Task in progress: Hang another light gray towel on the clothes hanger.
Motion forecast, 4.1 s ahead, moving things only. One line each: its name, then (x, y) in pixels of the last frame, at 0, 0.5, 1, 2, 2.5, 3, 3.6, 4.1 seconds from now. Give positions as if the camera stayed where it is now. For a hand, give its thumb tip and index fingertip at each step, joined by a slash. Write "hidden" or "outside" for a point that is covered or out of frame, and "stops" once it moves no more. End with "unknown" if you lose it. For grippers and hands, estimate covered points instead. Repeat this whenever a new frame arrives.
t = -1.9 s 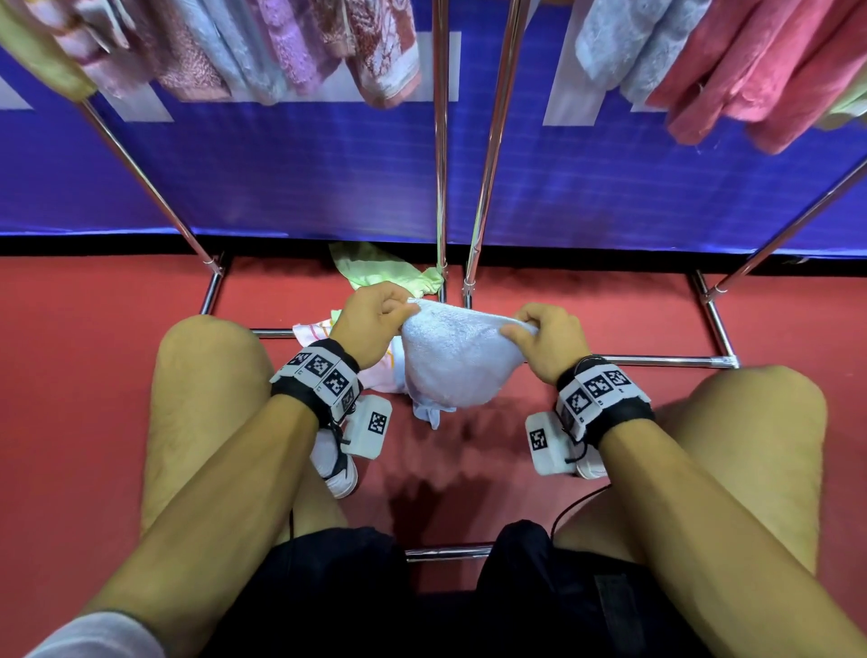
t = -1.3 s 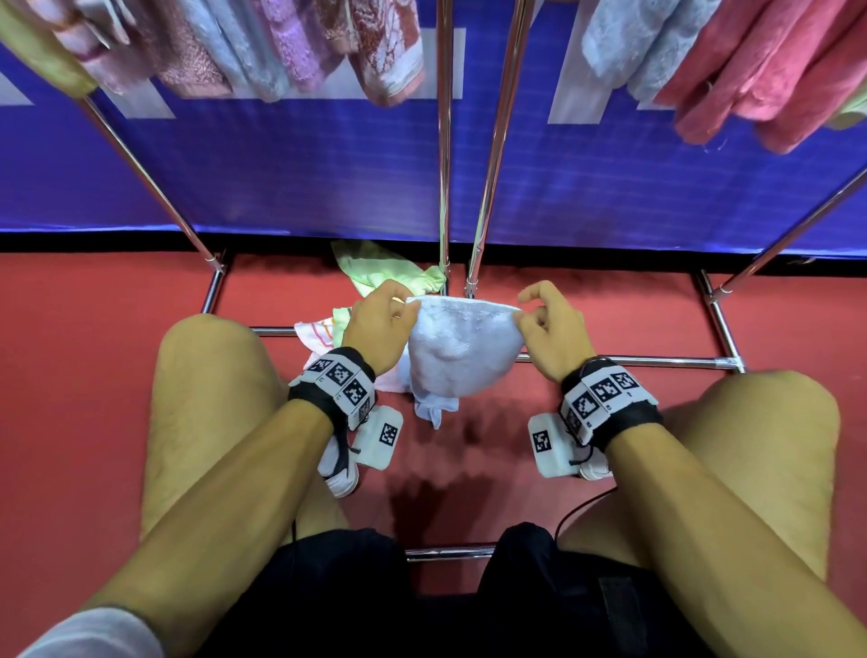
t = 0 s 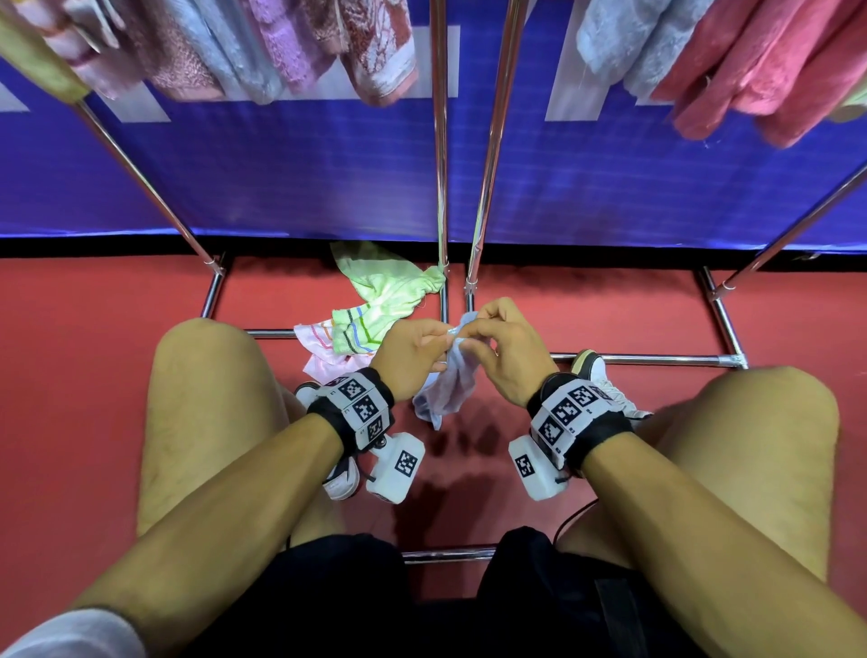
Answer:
light gray towel: (450, 380) (452, 381) (453, 381) (447, 369) (445, 349) (441, 342) (430, 221) outside
left hand: (449, 338)/(456, 340) (453, 339)/(465, 340) (451, 350)/(468, 350) (443, 333)/(449, 339) (429, 300)/(440, 297) (419, 286)/(434, 279) outside unknown
right hand: (468, 341)/(460, 340) (467, 343)/(471, 345) (467, 344)/(471, 345) (484, 345)/(484, 351) (463, 323)/(473, 315) (471, 294)/(473, 299) outside unknown

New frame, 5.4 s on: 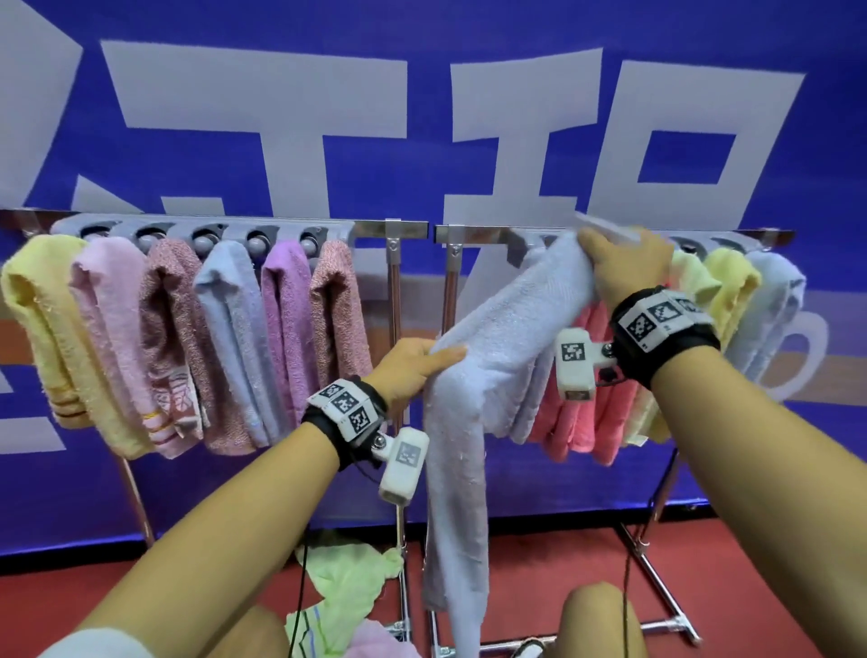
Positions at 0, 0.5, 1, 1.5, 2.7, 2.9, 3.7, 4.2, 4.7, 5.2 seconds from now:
light gray towel: (463, 380) (515, 401) (537, 361) (535, 373) (546, 289) (544, 297) (544, 335) (541, 336) (543, 338) (523, 342)
left hand: (463, 352)/(458, 373) (537, 313)/(550, 336) (538, 317)/(548, 341) (541, 313)/(549, 333) (524, 238)/(519, 236) (526, 232)/(521, 235) (567, 282)/(559, 253) (530, 286)/(545, 242) (529, 314)/(537, 244) (504, 309)/(501, 250)
right hand: (576, 231)/(586, 239) (525, 295)/(506, 325) (600, 284)/(594, 311) (560, 290)/(546, 306) (573, 227)/(565, 236) (559, 235)/(556, 242) (570, 295)/(559, 276) (569, 292)/(563, 287) (559, 320)/(576, 317) (528, 262)/(531, 243)

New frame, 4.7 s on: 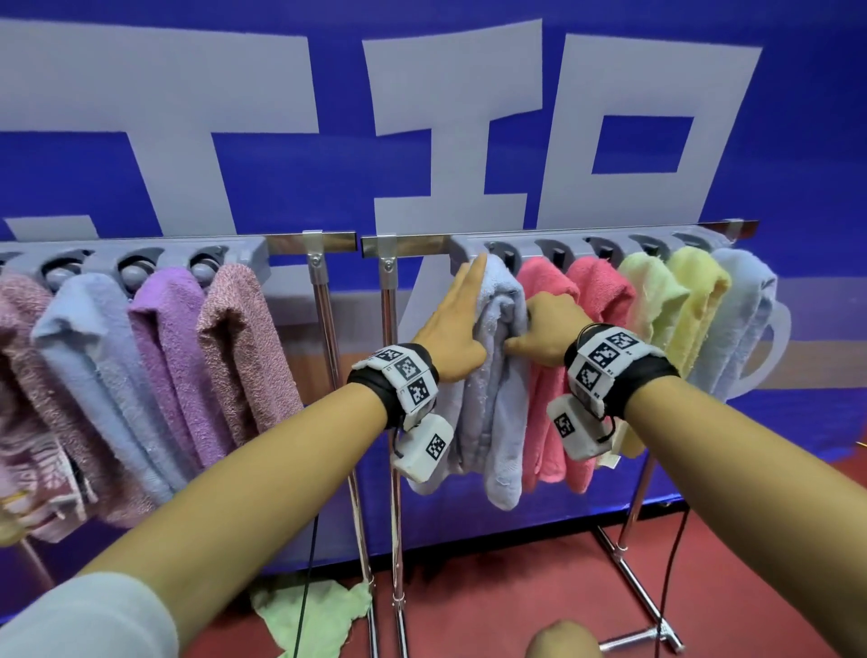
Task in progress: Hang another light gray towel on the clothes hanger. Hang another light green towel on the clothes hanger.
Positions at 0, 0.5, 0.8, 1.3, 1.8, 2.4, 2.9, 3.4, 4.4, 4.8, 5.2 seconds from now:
light gray towel: (488, 377) (440, 443) stops
light green striped towel: (314, 615) (314, 615) (314, 615) (314, 615) (314, 615) (314, 615) (314, 615) (314, 631) (300, 626) (334, 641) (343, 638)
left hand: (474, 341)/(479, 256) (440, 342)/(434, 268) (372, 394)/(379, 335) (324, 491)/(337, 415) (314, 549)/(320, 501) (268, 560)/(265, 556) (204, 582)/(206, 579) (181, 623)/(176, 625) (238, 633)/(258, 599) (302, 607)/(285, 601) (304, 605)/(293, 597)
right hand: (510, 345)/(530, 339) (462, 287)/(466, 261) (399, 361)/(403, 324) (339, 467)/(346, 414) (326, 554)/(331, 517) (299, 618)/(301, 611) outside outside (254, 595)/(263, 581) (275, 637)/(308, 599) (365, 587)/(364, 591)

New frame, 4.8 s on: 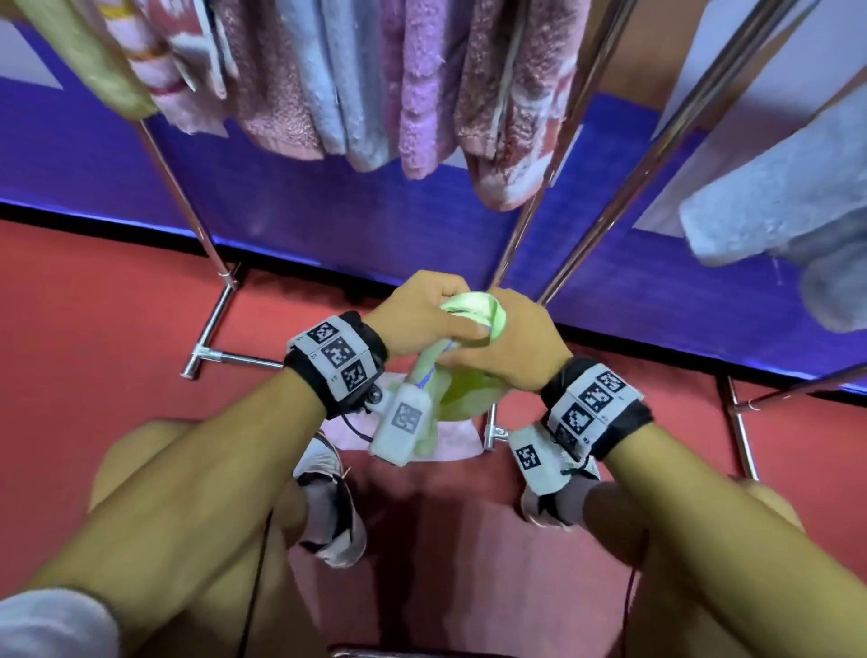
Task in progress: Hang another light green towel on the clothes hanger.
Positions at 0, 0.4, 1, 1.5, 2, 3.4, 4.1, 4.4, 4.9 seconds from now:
light green striped towel: (458, 369) (465, 370) (474, 362) (475, 365) (478, 373) (478, 375) (464, 353) (475, 343) (478, 347)
left hand: (482, 335)/(464, 320) (470, 331)/(467, 320) (436, 322)/(430, 311) (457, 315)/(449, 304) (520, 318)/(530, 300) (537, 309)/(544, 298) (477, 270)/(482, 264) (458, 257)/(462, 250) (471, 259)/(469, 256)
right hand: (445, 352)/(480, 329) (553, 344)/(552, 348) (606, 317)/(586, 329) (596, 318)/(602, 296) (533, 322)/(533, 313) (535, 297)/(539, 313) (535, 333)/(555, 349) (569, 290)/(587, 280) (577, 286)/(583, 293)

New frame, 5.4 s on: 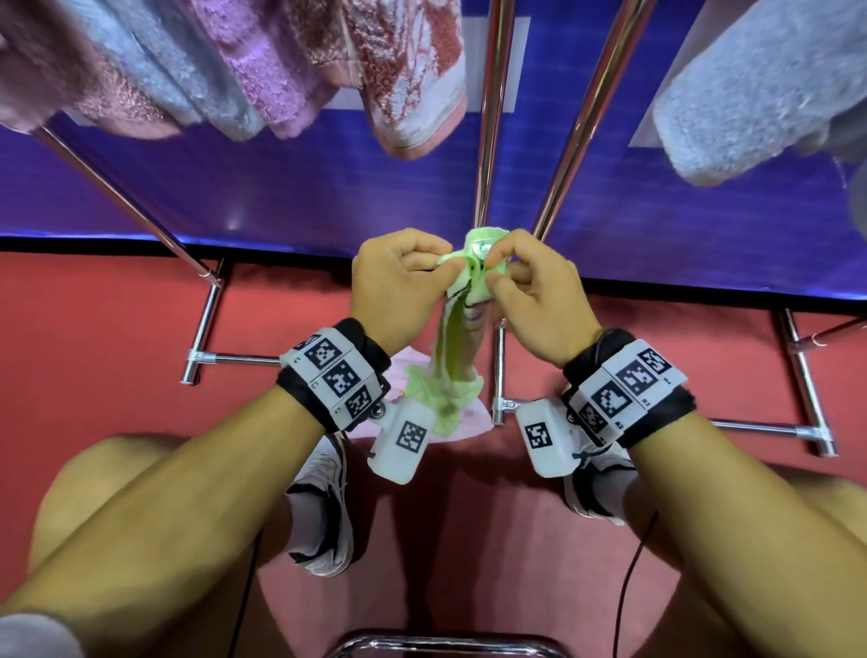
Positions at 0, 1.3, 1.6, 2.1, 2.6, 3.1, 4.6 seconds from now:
light green striped towel: (458, 332) (472, 334) (459, 341) (471, 335) (472, 344) (465, 345) (643, 294)
left hand: (461, 260)/(451, 253) (468, 258)/(460, 256) (475, 261)/(469, 254) (469, 264)/(480, 248) (487, 294)/(492, 258) (473, 288)/(472, 262) unknown
right hand: (497, 278)/(489, 270) (501, 273)/(504, 293) (481, 286)/(478, 272) (482, 272)/(485, 267) (486, 276)/(489, 270) (499, 297)/(505, 287) unknown

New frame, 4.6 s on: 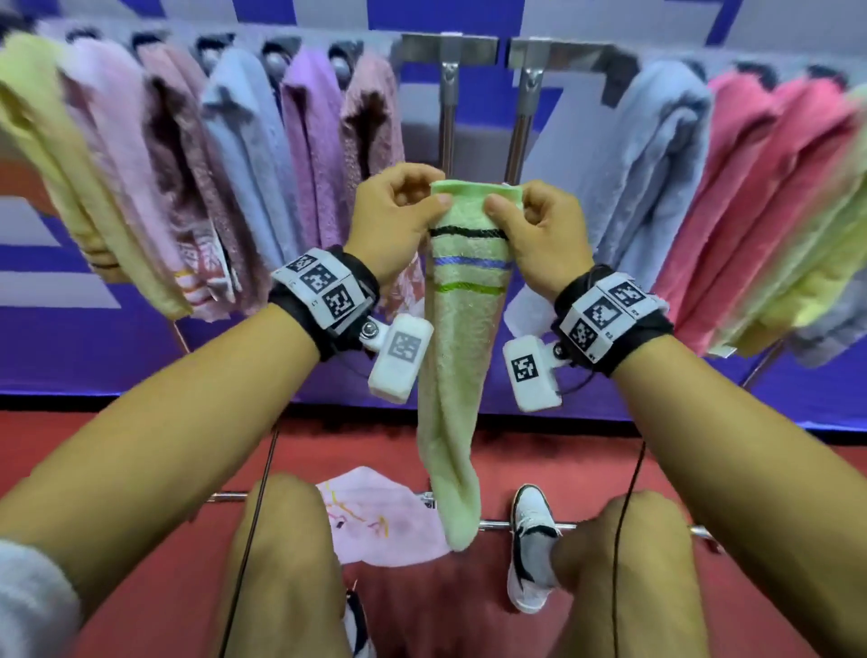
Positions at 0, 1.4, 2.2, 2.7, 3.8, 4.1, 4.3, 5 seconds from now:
light green striped towel: (461, 346) (526, 159) (541, 124) (566, 109) (626, 183) (643, 172) (668, 140) (647, 137)
left hand: (451, 204)/(445, 185) (564, 56)/(556, 62) outside outside/(653, 15) (655, 73)/(652, 132) (705, 19)/(699, 87) (696, 37)/(687, 95) (665, 56)/(644, 110)
right hand: (488, 199)/(502, 222) outside outside outside (728, 25)/(679, 60) (695, 48)/(671, 84) (743, 41)/(746, 55) (710, 36)/(688, 76)

